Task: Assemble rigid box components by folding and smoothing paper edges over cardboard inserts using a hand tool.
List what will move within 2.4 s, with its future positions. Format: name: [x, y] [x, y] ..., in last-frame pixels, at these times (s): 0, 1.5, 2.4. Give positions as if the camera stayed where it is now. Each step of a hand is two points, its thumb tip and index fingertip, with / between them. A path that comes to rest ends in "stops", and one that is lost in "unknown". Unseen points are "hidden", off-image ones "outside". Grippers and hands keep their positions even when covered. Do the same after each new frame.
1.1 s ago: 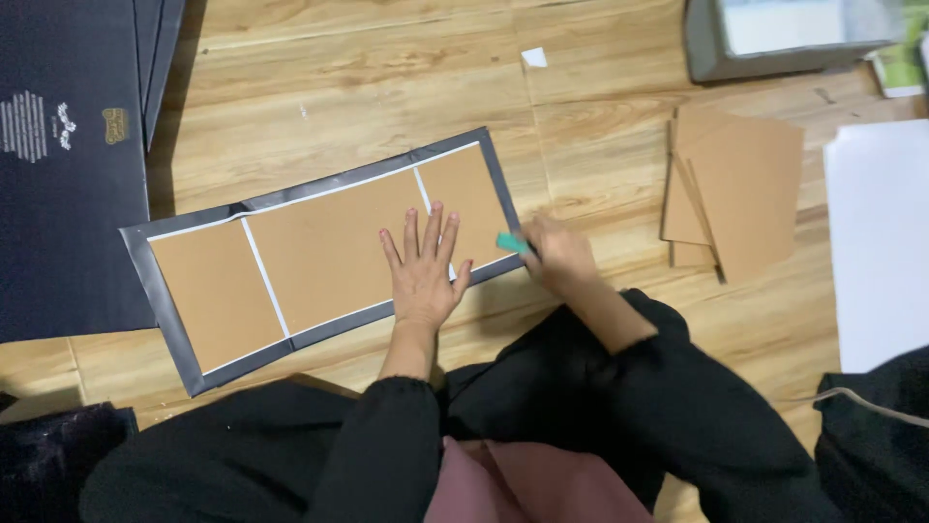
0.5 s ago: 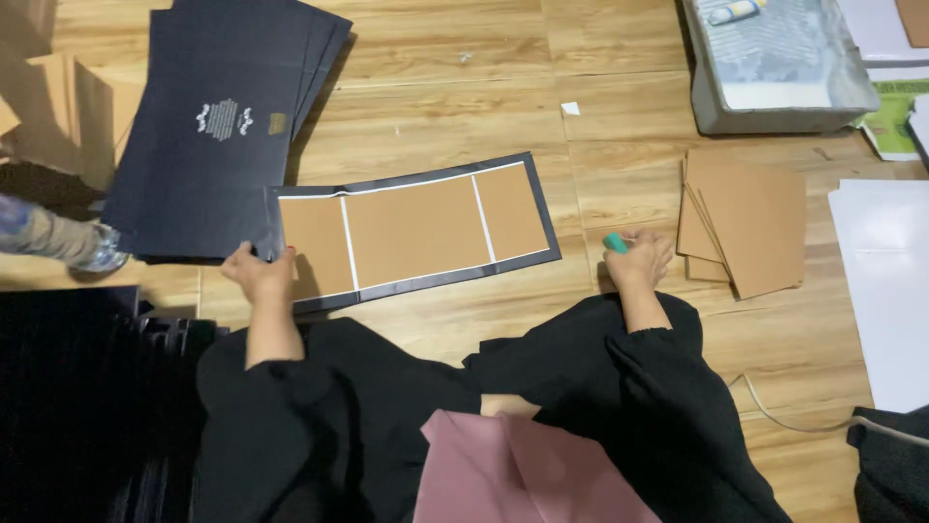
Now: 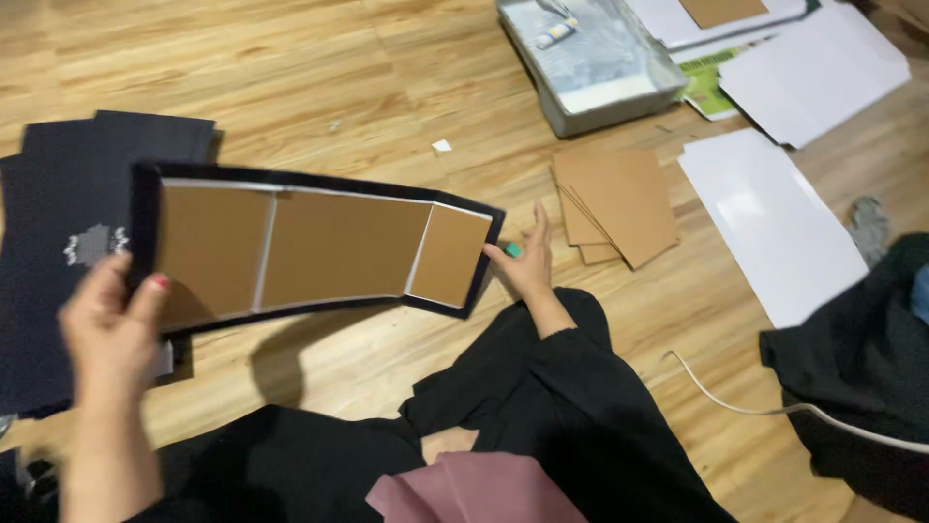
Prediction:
teal smoothing tool: [514, 251] [512, 246] [374, 185]
left hand: [162, 278]/[136, 252] [395, 309]/[370, 281] [395, 308]/[368, 272]
right hand: [488, 247]/[535, 203] [514, 262]/[523, 253] [388, 202]/[380, 174]

